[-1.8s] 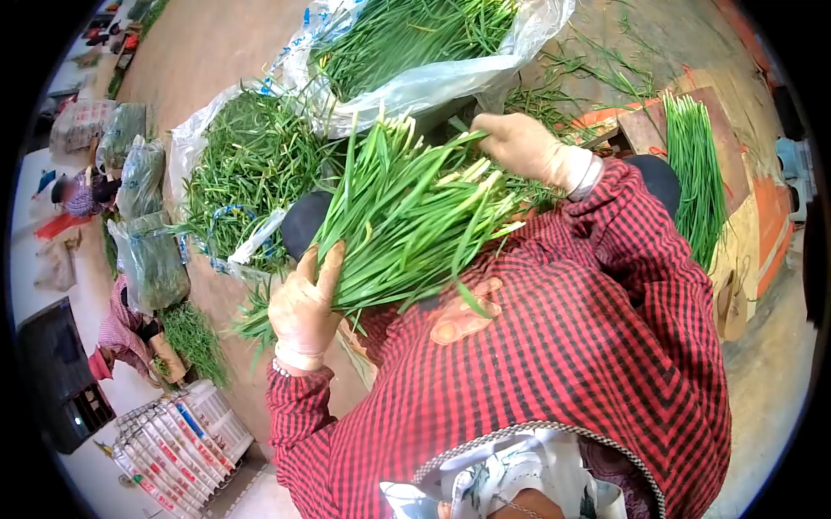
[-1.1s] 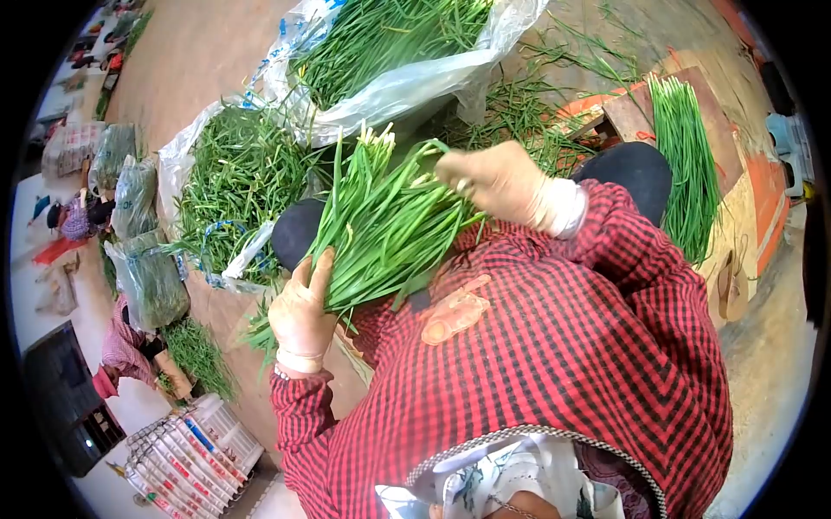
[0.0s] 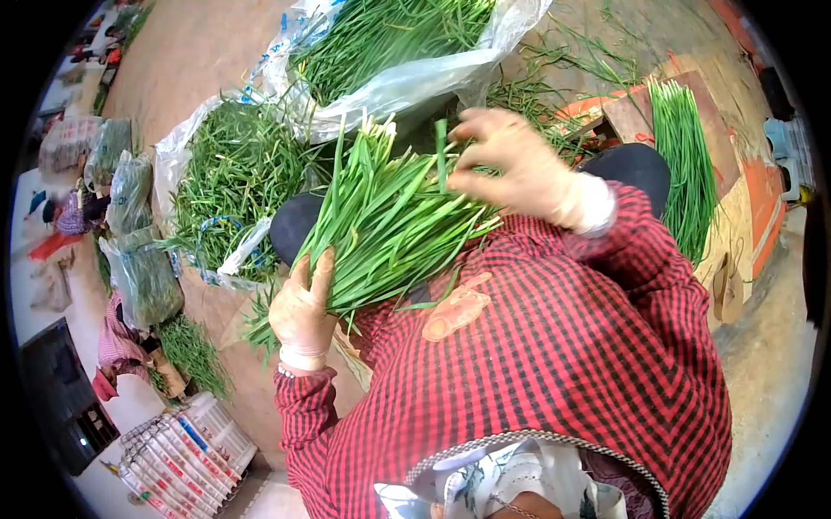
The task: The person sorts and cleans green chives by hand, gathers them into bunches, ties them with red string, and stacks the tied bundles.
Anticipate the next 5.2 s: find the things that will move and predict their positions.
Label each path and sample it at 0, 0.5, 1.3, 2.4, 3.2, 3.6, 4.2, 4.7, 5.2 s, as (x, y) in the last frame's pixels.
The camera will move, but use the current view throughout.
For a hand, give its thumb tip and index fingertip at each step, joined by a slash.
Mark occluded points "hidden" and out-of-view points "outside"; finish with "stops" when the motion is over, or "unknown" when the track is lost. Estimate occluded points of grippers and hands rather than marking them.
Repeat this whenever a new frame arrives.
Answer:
bunch of green chives: (383, 223) (381, 231) (391, 248) (376, 219) (391, 213) (411, 223) (396, 212) (382, 217) (384, 213)
left hand: (318, 295)/(328, 249) (322, 301)/(337, 257) (330, 297)/(346, 264) (336, 300)/(316, 260) (386, 312)/(384, 274) (394, 325)/(393, 281) (388, 324)/(382, 287) (382, 321)/(372, 284) (386, 319)/(380, 289)
right hand: (457, 187)/(464, 165) (461, 184)/(461, 176) (409, 207)/(401, 197) (478, 129)/(477, 133) (452, 140)/(453, 105) (508, 114)/(510, 124) (500, 141)/(498, 143) (519, 126)/(519, 141) (489, 145)/(495, 168)

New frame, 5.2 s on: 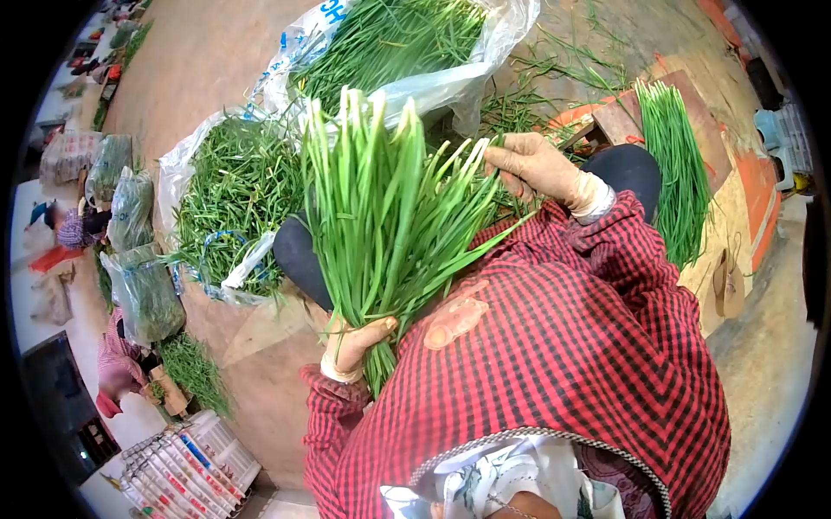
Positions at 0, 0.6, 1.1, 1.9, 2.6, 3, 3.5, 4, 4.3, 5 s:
bunch of green chives: (386, 223) (381, 226) (429, 126) (496, 130) (527, 179) (481, 172) (465, 190) (469, 214) (482, 218) (481, 220)
left hand: (391, 327)/(384, 298) (389, 320)/(383, 289) (431, 233)/(391, 174) (367, 154)/(383, 107) (300, 147)/(301, 140) (412, 202)/(441, 133) (364, 159)/(396, 121) (358, 152)/(410, 95) (373, 145)/(415, 106) (418, 150)/(427, 100)
right hand: (484, 153)/(491, 175) (532, 141)/(530, 170) (485, 157)/(430, 150) (542, 208)/(499, 157) (573, 249)/(528, 183) (509, 226)/(502, 139) (495, 169)/(489, 135) (465, 171)/(462, 134) (420, 180)/(364, 126) (377, 130)/(384, 131)

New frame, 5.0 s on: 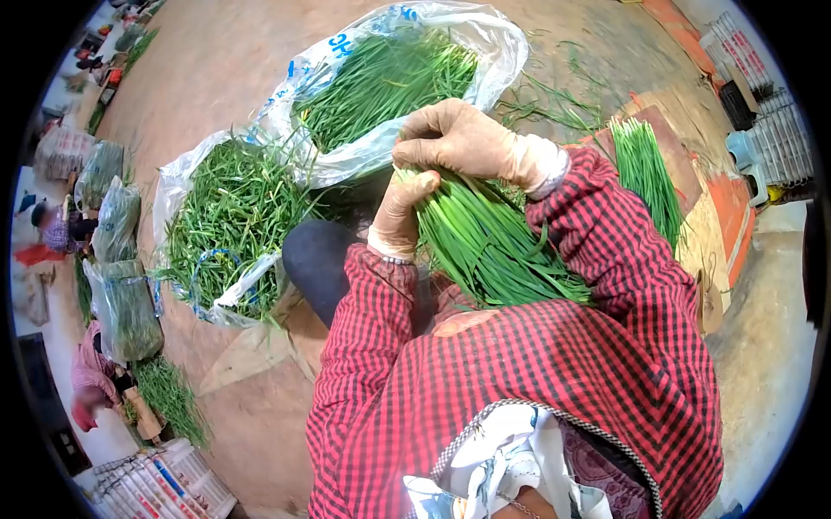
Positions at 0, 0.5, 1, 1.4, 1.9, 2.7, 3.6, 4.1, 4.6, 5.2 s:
bunch of green chives: (483, 240) (497, 244) (461, 230) (349, 191) (372, 194) (387, 193) (497, 159) (600, 168) (615, 178) (624, 178)
left hand: (431, 176)/(437, 135) (440, 188)/(453, 146) (373, 140)/(377, 115) (207, 180)/(199, 155) (265, 164)/(244, 138) (271, 162)/(256, 138) (489, 57)/(453, 20) (505, 208)/(505, 177) (543, 127)/(536, 103) (554, 292)/(541, 280)
right hand: (398, 156)/(400, 158) (406, 177)/(386, 132) (436, 208)/(427, 184) (541, 213)/(545, 211) (387, 185)/(412, 187) (428, 216)/(433, 208) (457, 199)/(461, 56) (660, 118)/(645, 89) (687, 141)/(663, 118) (690, 152)/(669, 128)

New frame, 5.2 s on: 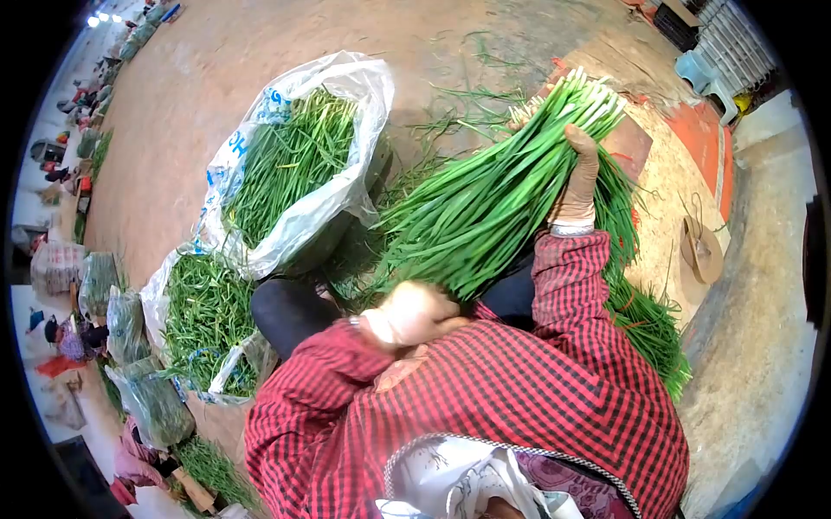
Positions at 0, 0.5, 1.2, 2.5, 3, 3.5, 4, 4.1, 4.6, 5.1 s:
bunch of green chives: (493, 195) (577, 192) (602, 201) (583, 216) (605, 132) (564, 168) (550, 165) (548, 168) stops
red string: (516, 171) (516, 171) (516, 171) (516, 171) (516, 171) (516, 171) (516, 171) (516, 171) (579, 143) (557, 125)
left hand: (461, 329)/(447, 319) (326, 203)/(337, 199) (521, 210)/(521, 212) (466, 170)/(429, 117) (626, 168)/(599, 129) (486, 149)/(483, 143) (485, 172)/(476, 167) (511, 199)/(500, 188) (502, 201)/(490, 192) (471, 181)/(478, 180)
right hand: (570, 126)/(539, 107) (691, 161)/(681, 135) (701, 195)/(691, 170) (676, 173)/(660, 141) (585, 90)/(587, 71) (546, 134)/(574, 105) (521, 146)/(557, 122) (523, 142)/(556, 122) (579, 159)/(586, 164) (552, 143)/(550, 144)

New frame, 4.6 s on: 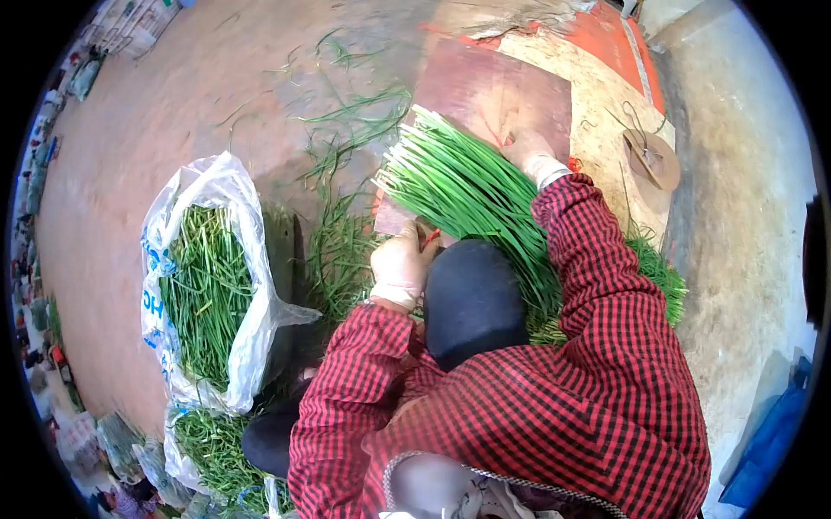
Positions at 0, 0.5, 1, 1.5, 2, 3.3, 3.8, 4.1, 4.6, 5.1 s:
bunch of green chives: (467, 188) (467, 188) (467, 188) (470, 195) (466, 197) (469, 197) (472, 196) (460, 195) (487, 172) (497, 167)
red string: (495, 134) (459, 123) (469, 123) (445, 199) (440, 196) (443, 183) (448, 186) stops
left hand: (431, 244)/(414, 240) (387, 244)/(395, 236) (423, 229)/(430, 220) (442, 215)/(446, 219) (442, 215)/(446, 222) (454, 205)/(445, 202) (458, 205)/(445, 208) (457, 172)/(448, 169) (429, 190)/(400, 165) (449, 230)/(429, 156)
right hand: (500, 147)/(510, 147) (461, 141)/(459, 139) (466, 131)/(460, 130) (443, 187)/(432, 178) (448, 187)/(433, 179) (449, 181)/(441, 171) (448, 176)/(440, 172) (455, 174)/(451, 171) (467, 155)/(467, 159) (446, 118)/(445, 119)

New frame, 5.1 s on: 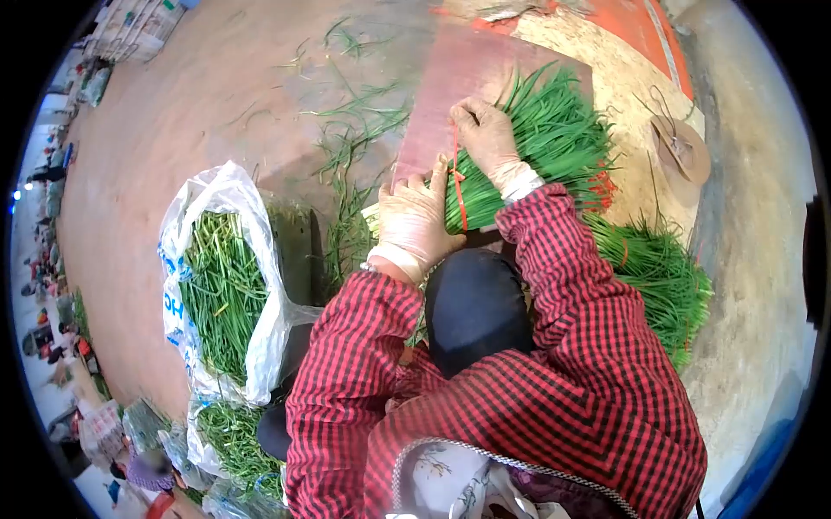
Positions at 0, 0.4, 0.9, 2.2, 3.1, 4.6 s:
bunch of green chives: (506, 169) (462, 114) (553, 136) (511, 149) (603, 284) (647, 256)
red string: (458, 188) (426, 163) (418, 163) (416, 147) hidden (625, 252)
left hand: (456, 237)/(432, 158) (445, 190)/(417, 146) (443, 208)/(428, 178) (449, 237)/(428, 182) (608, 340)/(594, 284) (374, 237)/(375, 229)
right hand: (449, 115)/(449, 116) (467, 220)/(472, 181) (458, 242)/(461, 195) (426, 162)/(428, 183) (623, 338)/(618, 304) (569, 173)/(568, 175)

